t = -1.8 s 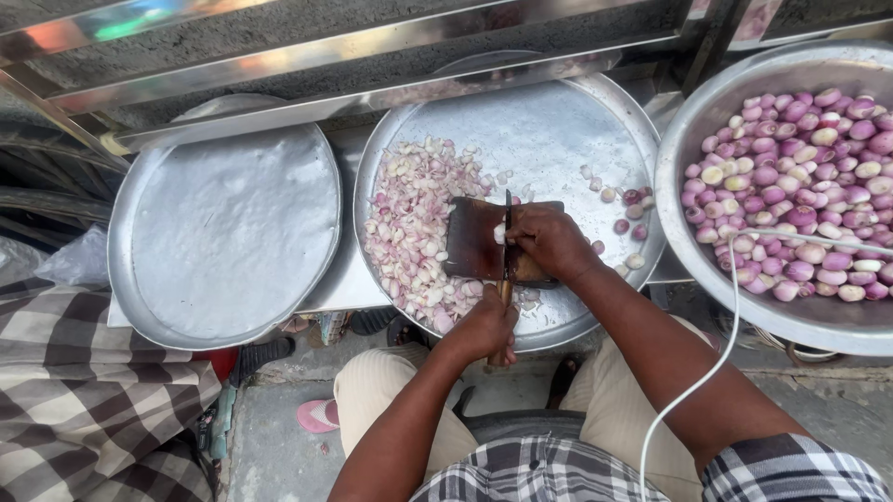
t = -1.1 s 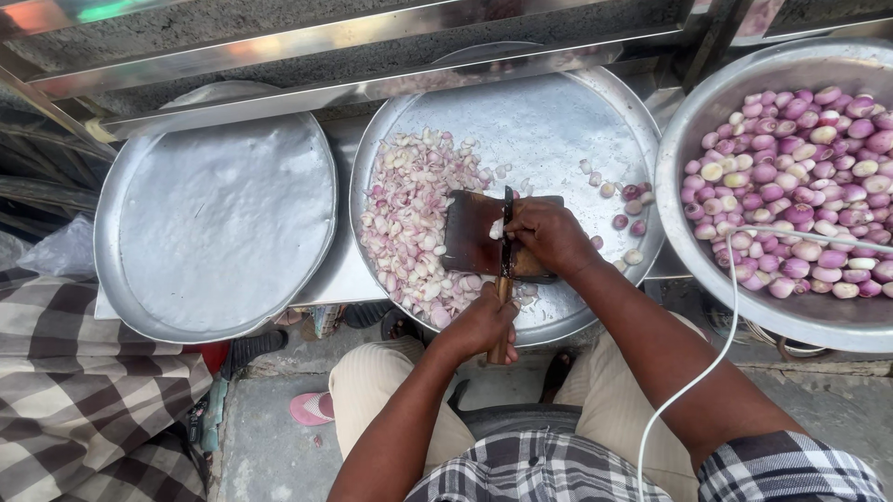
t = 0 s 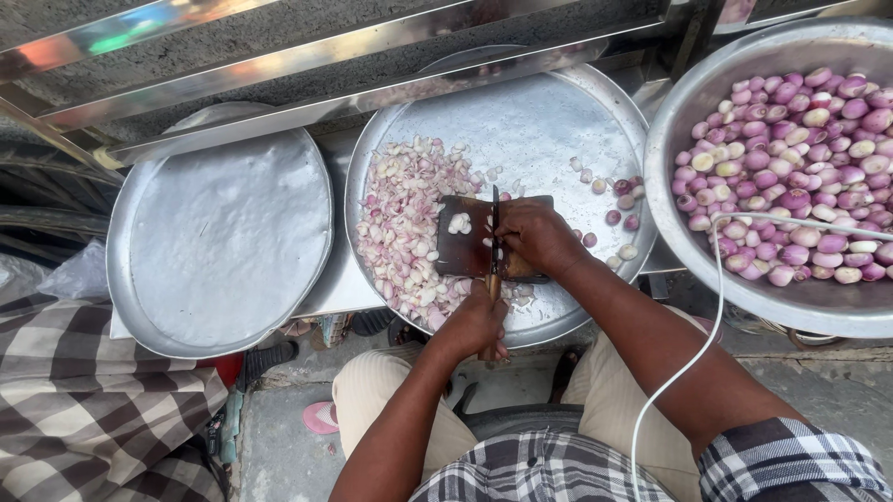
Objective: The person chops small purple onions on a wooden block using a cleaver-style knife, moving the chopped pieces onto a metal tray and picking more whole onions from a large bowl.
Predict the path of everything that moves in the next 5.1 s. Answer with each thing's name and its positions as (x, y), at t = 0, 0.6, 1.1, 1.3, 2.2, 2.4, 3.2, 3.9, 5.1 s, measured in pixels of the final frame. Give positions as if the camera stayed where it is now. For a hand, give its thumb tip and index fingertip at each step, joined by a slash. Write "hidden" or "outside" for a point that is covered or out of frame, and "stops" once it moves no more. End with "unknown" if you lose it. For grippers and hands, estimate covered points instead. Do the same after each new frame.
wooden-handled knife: (495, 247) (497, 246) (412, 227) (449, 254) (494, 245) stops
small purple onion: hidden hidden (565, 229) (568, 232) (506, 236) (506, 238) (505, 233) (502, 232) (495, 226)
left hand: (506, 303)/(491, 300) (505, 299)/(492, 297) (429, 288)/(415, 290) (459, 304)/(443, 307) (506, 299)/(493, 297) (506, 304)/(491, 302) (512, 301)/(498, 299) stops
right hand: (501, 237)/(497, 231) (521, 222)/(514, 210) (577, 234)/(572, 222) (571, 235)/(568, 222) (512, 239)/(508, 231) stops

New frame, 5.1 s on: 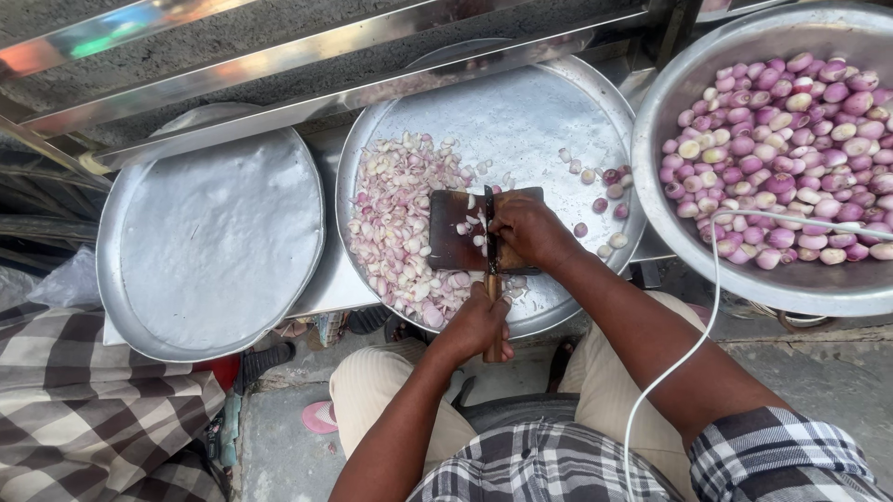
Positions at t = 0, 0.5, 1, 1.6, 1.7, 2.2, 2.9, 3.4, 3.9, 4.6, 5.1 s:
wooden-handled knife: (491, 245) (440, 231) (485, 262) (448, 242) (460, 248) (444, 254) (467, 250) (480, 232) (484, 242) (487, 239) (479, 244)
small purple onion: (546, 237) (546, 237) (552, 235) (536, 207) (531, 211) (509, 231) (483, 233) (483, 233) (484, 222) (479, 224) (475, 233)
left hand: (506, 299)/(494, 297) (443, 281)/(427, 282) (479, 313)/(465, 306) (450, 292)/(435, 287) (465, 299)/(449, 295) (455, 305)/(447, 307) (479, 304)/(470, 305) (494, 286)/(481, 285) (490, 301)/(476, 295) (501, 298)/(488, 292) (490, 300)/(479, 296)
right hand: (502, 239)/(497, 234) (571, 228)/(568, 217) (550, 239)/(555, 233) (533, 212)/(532, 198) (531, 214)/(533, 199) (514, 233)/(506, 214) (493, 239)/(489, 225) stops

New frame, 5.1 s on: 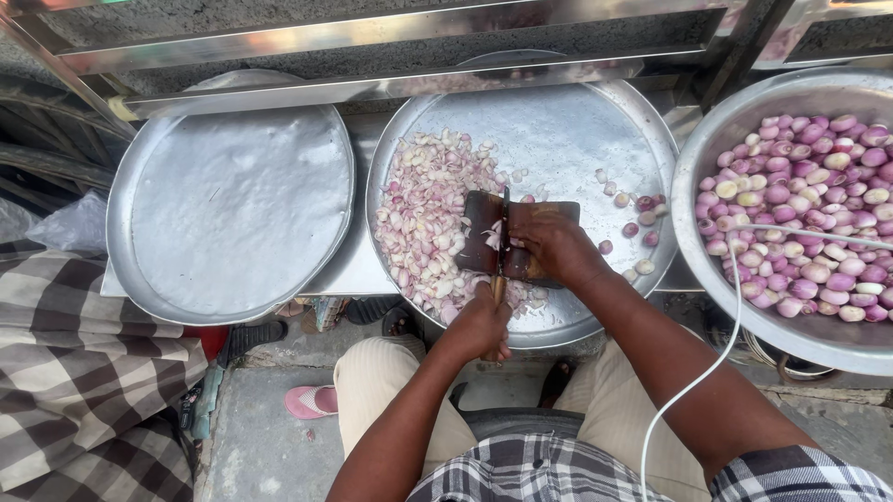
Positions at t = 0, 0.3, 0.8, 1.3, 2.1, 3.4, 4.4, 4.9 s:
wooden-handled knife: (502, 247) (501, 250) (505, 252) (507, 258) (510, 257) (515, 275) (464, 249) (493, 278)
left hand: (508, 304)/(494, 299) (504, 307)/(489, 302) (497, 314)/(478, 301) (508, 315)/(490, 310) (518, 313)/(503, 307) (509, 327)/(490, 316) (457, 302)/(440, 298) (484, 332)/(467, 322)
right hand: (520, 242)/(512, 232) (517, 243)/(515, 232) (519, 245)/(513, 237) (518, 247)/(515, 243) (518, 245)/(518, 241) (563, 225)/(551, 199) (614, 211)/(611, 194) (581, 237)/(582, 226)

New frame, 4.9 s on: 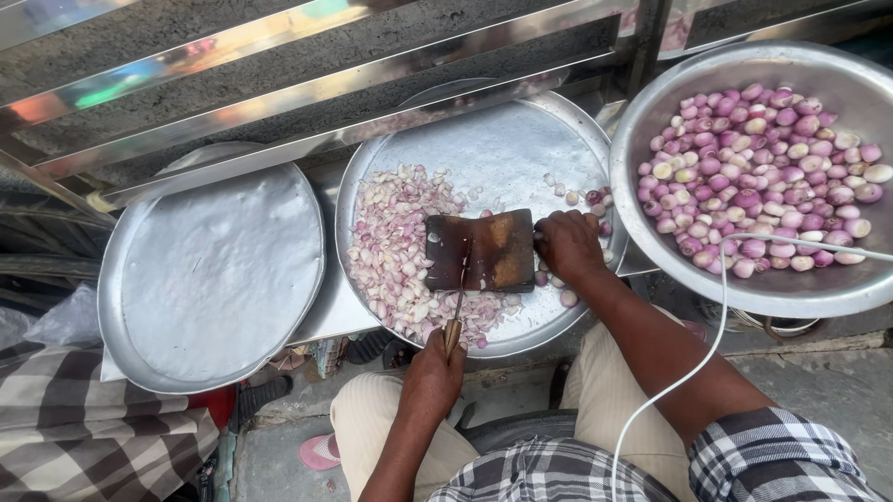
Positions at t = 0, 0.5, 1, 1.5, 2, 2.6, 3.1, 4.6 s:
wooden-handled knife: (460, 293) (450, 289) (473, 263) (470, 265) (472, 265) (464, 267) (459, 262) (467, 271)
small pinkish onion: (539, 237) (477, 259) (480, 255) (469, 252) (469, 250) (466, 253) (460, 252) (458, 254)
left hand: (459, 345)/(444, 339) (456, 335)/(447, 333) (486, 311)/(474, 313) (480, 314)/(464, 312) (483, 318)/(469, 316) (476, 315)/(465, 311) (470, 310)/(462, 305) (472, 321)/(457, 316)
right hand: (538, 239)/(537, 229) (482, 262)/(477, 248) (483, 255)/(479, 245) (481, 255)/(477, 251) (481, 255)/(476, 250) (480, 257)/(475, 251) (476, 260)/(474, 253) (488, 249)/(478, 238)

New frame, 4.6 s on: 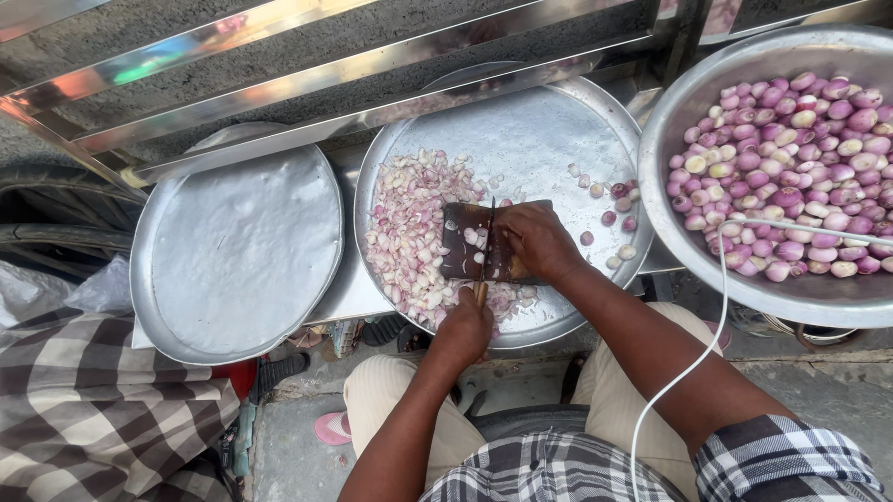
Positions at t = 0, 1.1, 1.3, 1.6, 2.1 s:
wooden-handled knife: (486, 257) (470, 280) (431, 265) (460, 273) (485, 250)
small whitish onion: hidden (568, 246) (534, 237) (498, 242) (493, 238)
left hand: (488, 307)/(473, 301) (463, 331)/(449, 328) (437, 319)/(427, 319) (463, 321)/(454, 319) (495, 302)/(485, 301)
right hand: (508, 235)/(498, 223) (563, 247)/(569, 236) (533, 241)/(537, 234) (497, 240)/(500, 232) (499, 242)/(493, 229)

